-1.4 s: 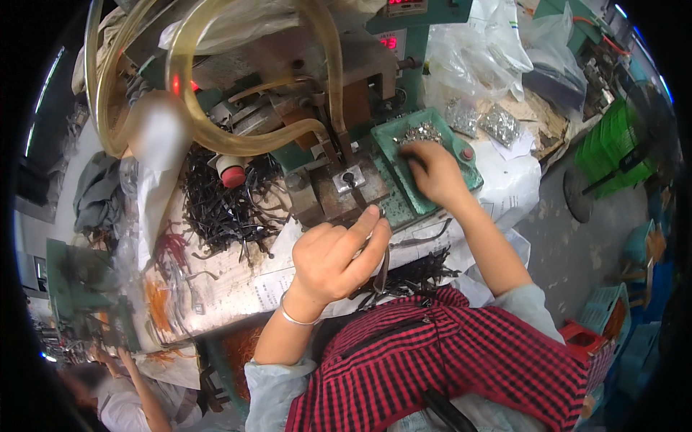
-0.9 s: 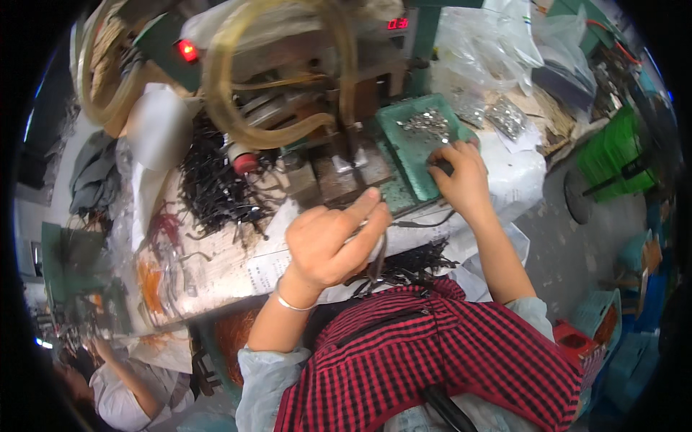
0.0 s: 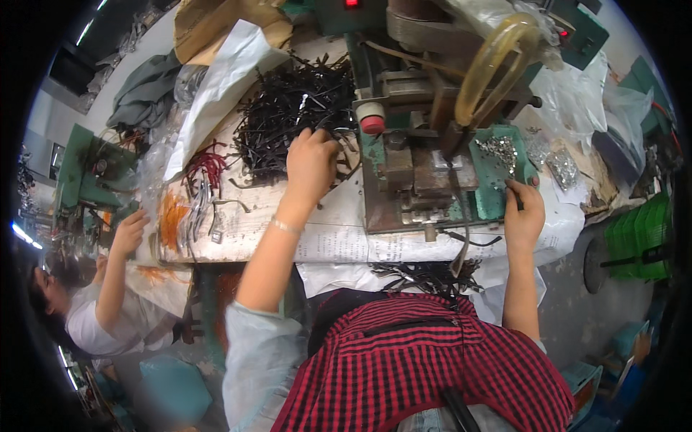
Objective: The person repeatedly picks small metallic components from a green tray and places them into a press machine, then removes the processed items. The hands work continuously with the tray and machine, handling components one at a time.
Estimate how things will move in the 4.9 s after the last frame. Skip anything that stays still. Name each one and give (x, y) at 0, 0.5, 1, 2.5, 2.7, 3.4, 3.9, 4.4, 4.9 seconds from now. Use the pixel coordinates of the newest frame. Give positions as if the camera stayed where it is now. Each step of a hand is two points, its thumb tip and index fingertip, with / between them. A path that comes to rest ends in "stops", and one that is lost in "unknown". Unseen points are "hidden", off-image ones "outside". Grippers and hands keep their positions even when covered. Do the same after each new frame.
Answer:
black strap: hidden (298, 139) (412, 185) (455, 222) (455, 222) hidden hidden hidden hidden
black strap: hidden hidden hidden hidden (297, 130) (427, 206) (458, 229) (458, 223) (458, 223)
left hand: (330, 152)/(333, 149) (305, 137)/(306, 133) (424, 205)/(436, 200) (311, 140)/(305, 140) (305, 129)/(305, 127) (443, 217)/(440, 213) (453, 204)/(454, 206) (320, 178)/(323, 167) (337, 150)/(339, 138)
right hand: (511, 192)/(511, 184) (463, 157)/(469, 143) (458, 176)/(475, 125) (527, 207)/(529, 199) (483, 171)/(485, 159) (460, 178)/(476, 126) (513, 203)/(515, 193) (527, 198)/(527, 190) (516, 195)/(520, 191)

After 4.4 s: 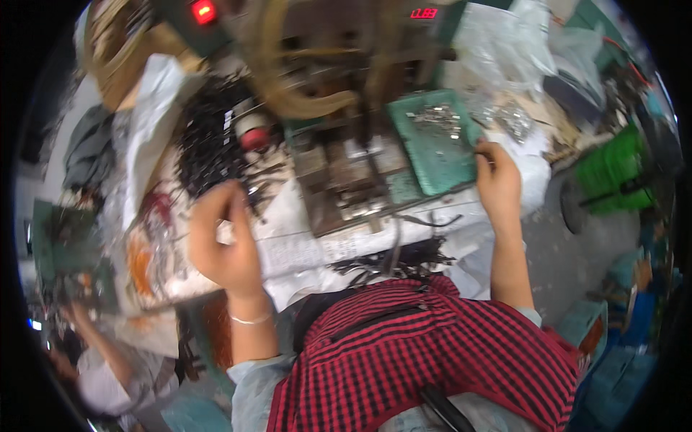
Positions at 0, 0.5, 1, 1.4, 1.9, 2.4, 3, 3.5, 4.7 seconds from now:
black strap: hidden (269, 160) (234, 174) (336, 174) (390, 217) (393, 208) (393, 208) (393, 208) hidden
black strap: hidden hidden hidden hidden hidden hidden (257, 175) (222, 171) (392, 205)
left hand: (245, 197)/(243, 187) (269, 159)/(267, 146) (225, 166)/(229, 162) (334, 184)/(334, 173) (383, 184)/(388, 181) (224, 204)/(218, 197) (263, 172)/(259, 179) (214, 170)/(219, 167) (338, 242)/(339, 232)
right hand: (479, 160)/(478, 151) (466, 159)/(470, 154) (377, 133)/(383, 115) (377, 165)/(383, 107) (463, 157)/(466, 146) (468, 146)/(468, 137) (462, 167)/(460, 154) (372, 137)/(383, 108) (451, 156)/(453, 149)

